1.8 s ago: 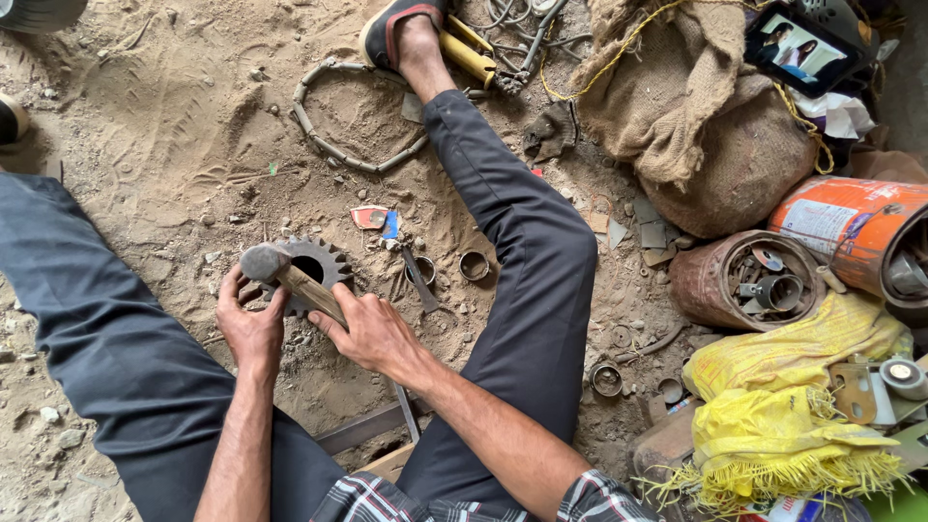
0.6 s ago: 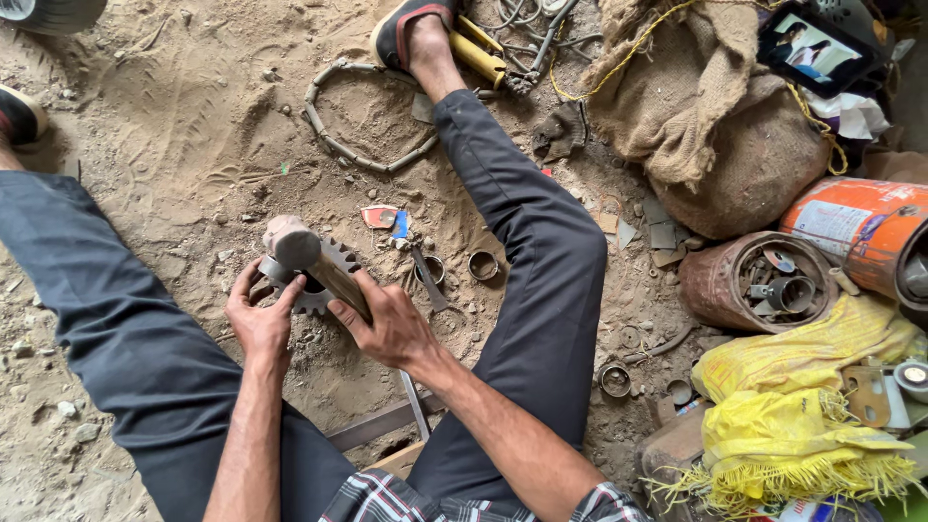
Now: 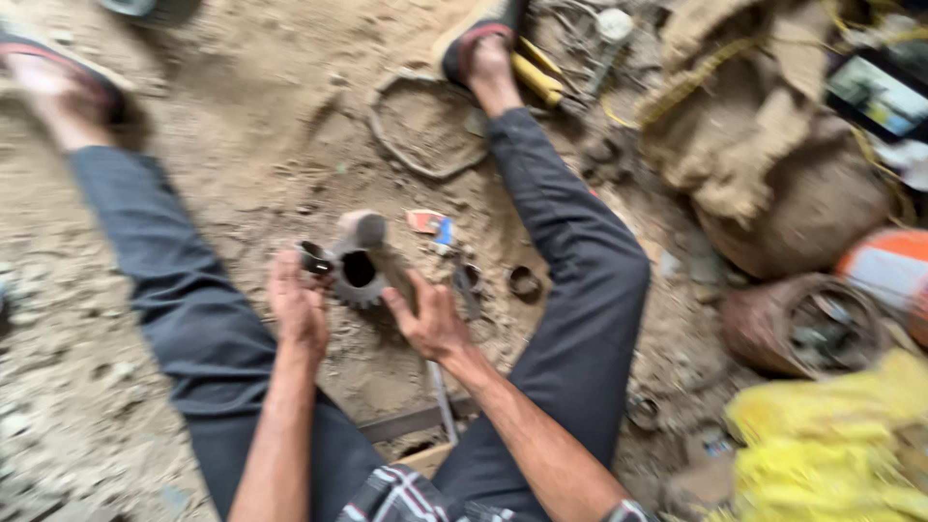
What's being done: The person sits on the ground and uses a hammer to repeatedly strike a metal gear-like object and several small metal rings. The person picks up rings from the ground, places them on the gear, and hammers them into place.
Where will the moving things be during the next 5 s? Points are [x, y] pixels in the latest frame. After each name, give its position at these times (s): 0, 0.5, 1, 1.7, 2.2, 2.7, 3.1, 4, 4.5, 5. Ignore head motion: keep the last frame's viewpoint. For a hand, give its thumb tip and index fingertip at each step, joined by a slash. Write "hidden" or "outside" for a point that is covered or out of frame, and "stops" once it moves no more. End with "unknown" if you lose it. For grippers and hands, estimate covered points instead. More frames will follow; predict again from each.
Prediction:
wooden-handled hammer: [383, 260] [392, 264] [356, 274] [374, 278] [372, 241] [368, 237] [411, 262] [411, 267] [399, 268] [352, 278]
small metal ring: [312, 260] [305, 264] [323, 259] [339, 256] [328, 256] [317, 252] [298, 246] [324, 248] [333, 259] [317, 271]
left hand: [291, 252]/[293, 249] [324, 265]/[308, 252] [350, 272]/[317, 242] [359, 270]/[319, 245] [352, 267]/[317, 245] [346, 262]/[298, 242] [334, 256]/[278, 234] [334, 254]/[315, 235] [354, 272]/[319, 248] [355, 272]/[332, 249]
right hand: [389, 291]/[405, 282] [397, 297]/[403, 298] [369, 310]/[391, 311] [376, 307]/[388, 292] [373, 283]/[389, 284] [380, 284]/[393, 281] [423, 299]/[430, 291] [415, 302]/[429, 290] [405, 295]/[426, 303] [364, 309]/[390, 307]

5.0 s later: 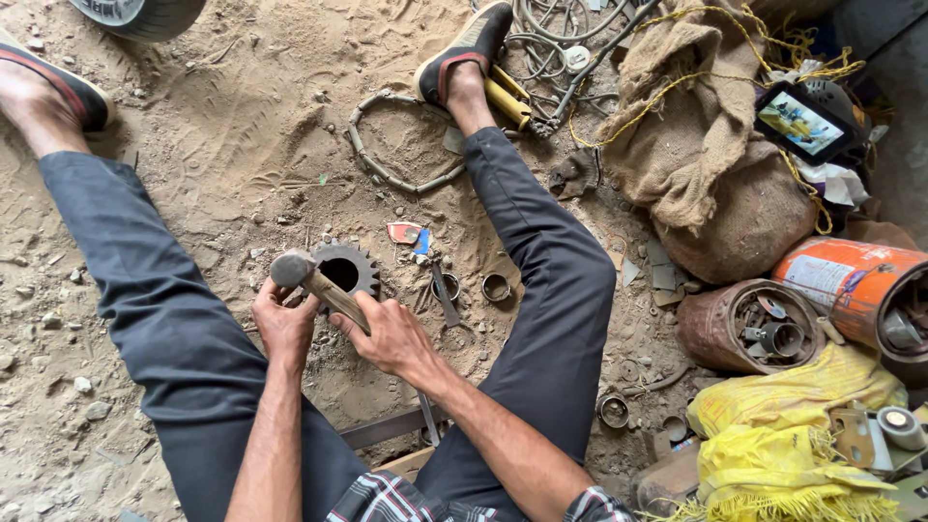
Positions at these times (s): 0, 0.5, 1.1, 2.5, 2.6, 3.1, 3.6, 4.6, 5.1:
wooden-handled hammer: [322, 289] [325, 288] [334, 290] [385, 273] [382, 278] [376, 282] [372, 281] stops
small metal ring: [286, 284] [288, 283] [299, 281] [328, 273] stops
left hand: [324, 285]/[301, 263] [324, 288]/[295, 261] [325, 298]/[291, 266] [347, 290]/[317, 258] [354, 290]/[324, 257] [357, 297]/[339, 256] [351, 298]/[336, 256] stops
right hand: [334, 319]/[360, 318] [335, 319]/[363, 321] [347, 314]/[367, 320] [388, 298]/[401, 320] [385, 312]/[398, 329] [378, 316]/[395, 328] [370, 312]/[385, 312] stops

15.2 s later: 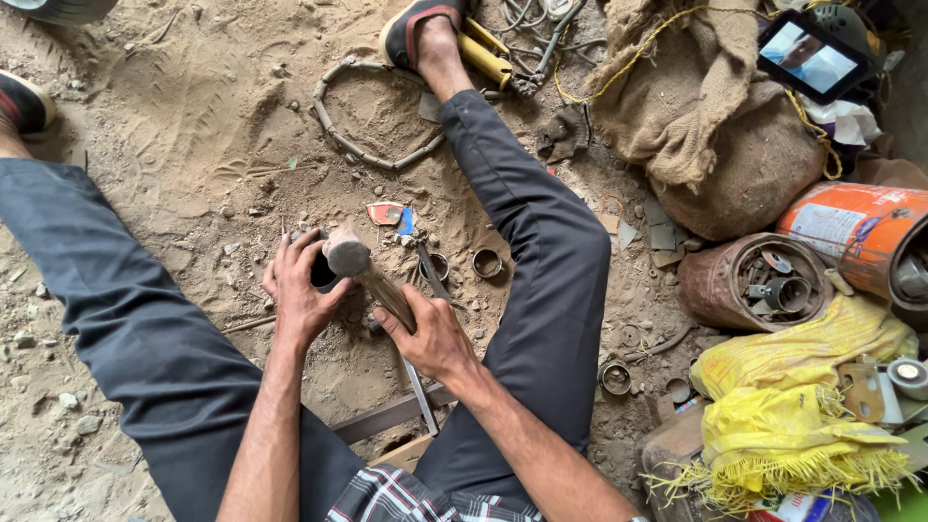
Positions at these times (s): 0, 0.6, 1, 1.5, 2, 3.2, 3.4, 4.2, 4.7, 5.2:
wooden-handled hammer: [371, 281] [371, 278] [374, 271] [388, 260] [384, 260] [379, 269] stops
small metal ring: [326, 267] [326, 268] [327, 264] [327, 253] [328, 252] [313, 250] [312, 250] [314, 249] [313, 247] [305, 247]
left hand: [353, 285]/[325, 243] [348, 288]/[327, 243] [345, 282]/[322, 244] [344, 274]/[313, 240] [341, 274]/[309, 236] [332, 264]/[291, 236] [331, 265]/[292, 238] [335, 265]/[293, 238] [333, 265]/[293, 235] [320, 262]/[288, 231]
right hand: [376, 313]/[395, 314] [376, 308]/[392, 306] [378, 305]/[394, 308] [389, 294]/[400, 304] [386, 295]/[398, 306] [386, 299]/[408, 308] stops

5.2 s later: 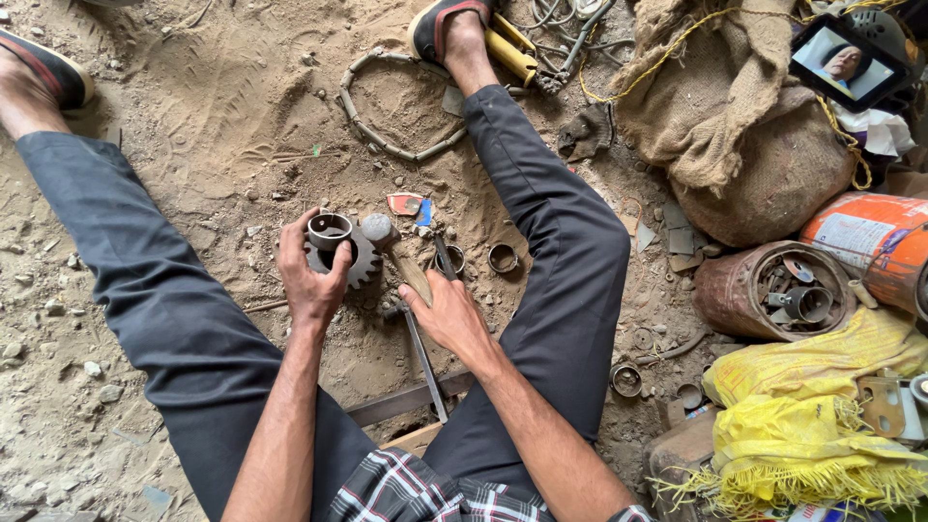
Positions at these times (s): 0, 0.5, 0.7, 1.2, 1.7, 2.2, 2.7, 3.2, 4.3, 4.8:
wooden-handled hammer: [397, 258] [396, 256] [395, 256] [397, 256] [397, 255] [399, 256] [414, 262] [412, 259] [391, 268] [383, 274]
small metal ring: [329, 231] [308, 224] [307, 224] [307, 225] [301, 224] [331, 227] [348, 233] [353, 232] [352, 255] [362, 249]
left hand: [343, 246]/[315, 213] [332, 234]/[299, 214] [328, 234]/[300, 217] [328, 235]/[302, 219] [324, 232]/[286, 216] [336, 242]/[335, 226] [364, 246]/[343, 226] [365, 249]/[345, 222] [377, 266]/[357, 239] [373, 265]/[359, 238]
right hand: [400, 286]/[427, 299] [401, 286]/[426, 299] [400, 286]/[426, 298] [401, 285]/[427, 301] [401, 284]/[428, 301] [402, 286]/[427, 301] [417, 290]/[435, 291] [415, 289]/[431, 289] [396, 296]/[418, 297] [392, 304]/[417, 308]

